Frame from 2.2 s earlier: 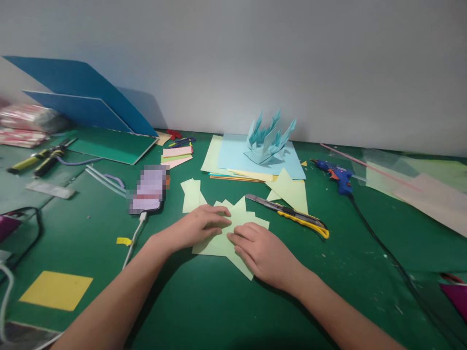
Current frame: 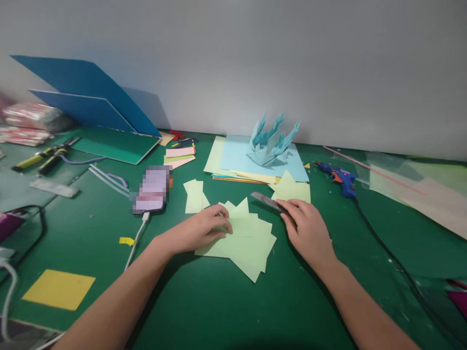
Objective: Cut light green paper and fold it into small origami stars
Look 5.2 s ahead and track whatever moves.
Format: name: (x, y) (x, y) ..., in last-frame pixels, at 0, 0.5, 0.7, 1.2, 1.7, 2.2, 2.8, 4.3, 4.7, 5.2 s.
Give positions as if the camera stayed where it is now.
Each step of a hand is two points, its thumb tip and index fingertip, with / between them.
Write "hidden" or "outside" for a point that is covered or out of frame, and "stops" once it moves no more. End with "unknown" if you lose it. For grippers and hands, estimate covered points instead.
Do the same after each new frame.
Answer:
yellow utility knife: (285, 209) (293, 231) (293, 233) (294, 238) (294, 239) (293, 230) (291, 231) (278, 238) (269, 240) (262, 240)
light green paper folded into a triangle: (239, 227) (239, 225) (240, 225) (241, 226) (240, 226) (241, 224) (241, 222) (240, 219) stops
left hand: (223, 233)/(232, 236) (226, 231)/(232, 236) (228, 232)/(241, 232) (226, 233)/(242, 230) (226, 233)/(242, 230) (233, 232)/(244, 225) (228, 221)/(242, 223) (222, 220)/(240, 220) (223, 220)/(239, 219) (220, 217)/(241, 222)
right hand: (284, 212)/(273, 200) (266, 230)/(255, 225) (266, 231)/(253, 226) (268, 235)/(253, 233) (269, 235)/(255, 235) (273, 228)/(257, 225) (269, 226)/(255, 225) (257, 233)/(247, 230) (249, 234)/(242, 234) (246, 235)/(238, 233)

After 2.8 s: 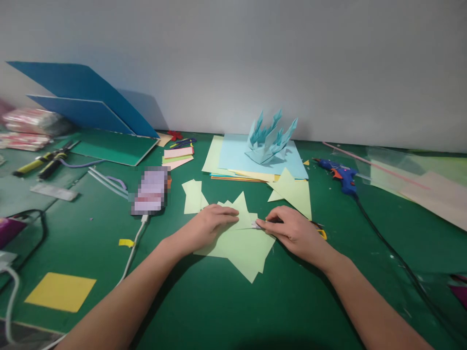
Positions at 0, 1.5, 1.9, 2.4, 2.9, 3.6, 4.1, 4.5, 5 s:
yellow utility knife: (290, 229) (277, 236) (268, 239) (262, 239) (263, 239) (276, 221) (283, 222) (289, 222) (283, 236)
light green paper strip: hidden hidden hidden hidden hidden hidden hidden (207, 209) (200, 187)
left hand: (227, 221)/(241, 222) (221, 220)/(239, 219) (222, 220)/(238, 219) (218, 216)/(239, 221) (218, 217)/(239, 222) (228, 228)/(241, 218) (231, 222)/(240, 221) (229, 212)/(231, 200) (201, 185)/(187, 176)
right hand: (267, 225)/(254, 224) (256, 232)/(246, 229) (248, 233)/(241, 233) (245, 234)/(237, 233) (245, 234)/(237, 233) (271, 220)/(258, 214) (256, 225)/(246, 206) (254, 224)/(247, 225) (270, 225)/(263, 228)

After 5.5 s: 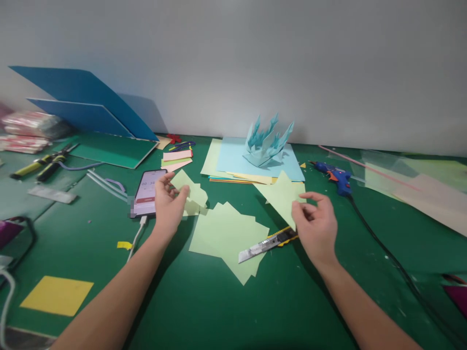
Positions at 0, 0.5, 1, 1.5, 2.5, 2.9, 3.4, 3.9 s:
yellow utility knife: (277, 240) (277, 240) (276, 240) (275, 222) (280, 218) stops
light green paper folded into a triangle: (282, 199) (294, 194) (290, 192) stops
light green paper sheet: (230, 238) (230, 238) (230, 238) (236, 240) (235, 243) (242, 249) (252, 269) (245, 269)
left hand: (189, 187)/(174, 176) (186, 191)/(181, 175) (222, 215)/(224, 194) (230, 239)/(231, 205) (226, 233)/(238, 198) (234, 231)/(233, 199) (236, 235)/(228, 227) (237, 233)/(232, 224)
right hand: (293, 203)/(300, 200) (313, 197)/(307, 195) (268, 232)/(265, 225) (267, 222)/(267, 215) (244, 234)/(242, 213) (247, 232)/(244, 229) (259, 233)/(247, 227) (239, 266)/(228, 263)

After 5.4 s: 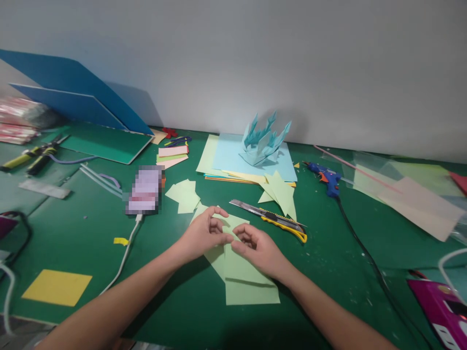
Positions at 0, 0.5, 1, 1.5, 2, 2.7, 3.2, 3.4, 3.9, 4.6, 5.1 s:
light green paper sheet: (245, 262) (248, 257) (243, 256) (244, 257) (243, 252) (242, 252) (239, 254) (235, 252) stops
left hand: (234, 239)/(226, 219) (240, 237)/(228, 226) (236, 236)/(226, 235) (236, 235)/(228, 232) (239, 241)/(230, 234) (237, 242)/(229, 239) (226, 242)/(233, 239) (222, 237)/(226, 237) (223, 237)/(229, 242) stops
right hand: (230, 245)/(233, 241) (234, 240)/(256, 244) (230, 240)/(249, 244) (229, 239)/(250, 242) (237, 229)/(243, 231) (237, 226)/(246, 232) (236, 227)/(236, 216) (235, 231)/(231, 220) (234, 235)/(226, 233) (236, 235)/(225, 229) (237, 236)/(228, 237)

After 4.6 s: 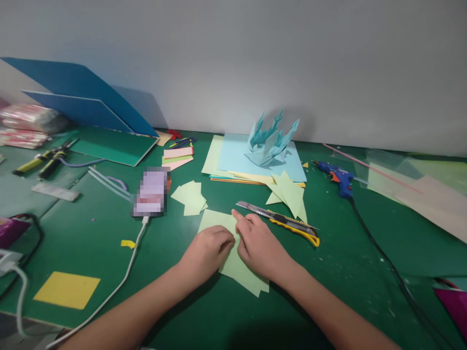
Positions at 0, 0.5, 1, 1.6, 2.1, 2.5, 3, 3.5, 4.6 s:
light green paper sheet: (239, 257) (240, 256) (240, 248) (247, 266) (248, 267) (248, 267) (247, 267) (248, 268) (247, 250)
left hand: (230, 239)/(236, 247) (231, 240)/(236, 247) (231, 234)/(239, 235) (244, 231)/(241, 229) (243, 232)/(235, 238) (244, 232)/(233, 238) (245, 230)/(235, 234) (241, 227)/(230, 235) (243, 243)/(236, 236)
right hand: (244, 238)/(231, 231) (245, 239)/(235, 239) (245, 241)/(240, 234) (233, 242)/(244, 248) (235, 244)/(245, 251) (234, 244)/(244, 252) (236, 244)/(244, 252) (236, 244)/(247, 251) (244, 230)/(262, 240)

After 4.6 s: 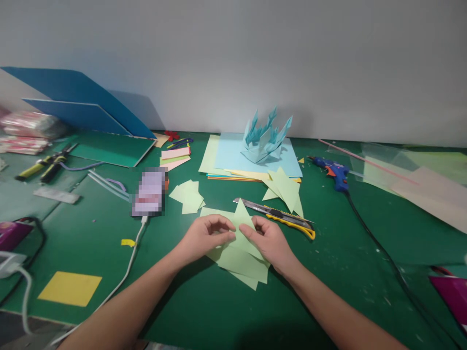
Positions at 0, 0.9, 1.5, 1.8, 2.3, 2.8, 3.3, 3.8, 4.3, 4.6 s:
light green paper sheet: (243, 245) (238, 242) (224, 227) (226, 211) (247, 213) (231, 232) (233, 234) (234, 234) (233, 228) (230, 218)
left hand: (239, 238)/(233, 231) (227, 240)/(240, 210) (213, 218)/(218, 192) (213, 208)/(206, 182) (232, 219)/(226, 202) (232, 219)/(226, 208) (226, 223)/(229, 225) (229, 223)/(237, 228) (224, 221)/(230, 227) (221, 216)/(229, 219)
right hand: (239, 225)/(258, 235) (241, 223)/(249, 238) (243, 222)/(251, 240) (262, 214)/(243, 210) (245, 223)/(244, 215) (254, 240)/(234, 240) (248, 240)/(241, 241) (247, 243)/(241, 243) (245, 234)/(242, 237) (240, 219)/(241, 225)

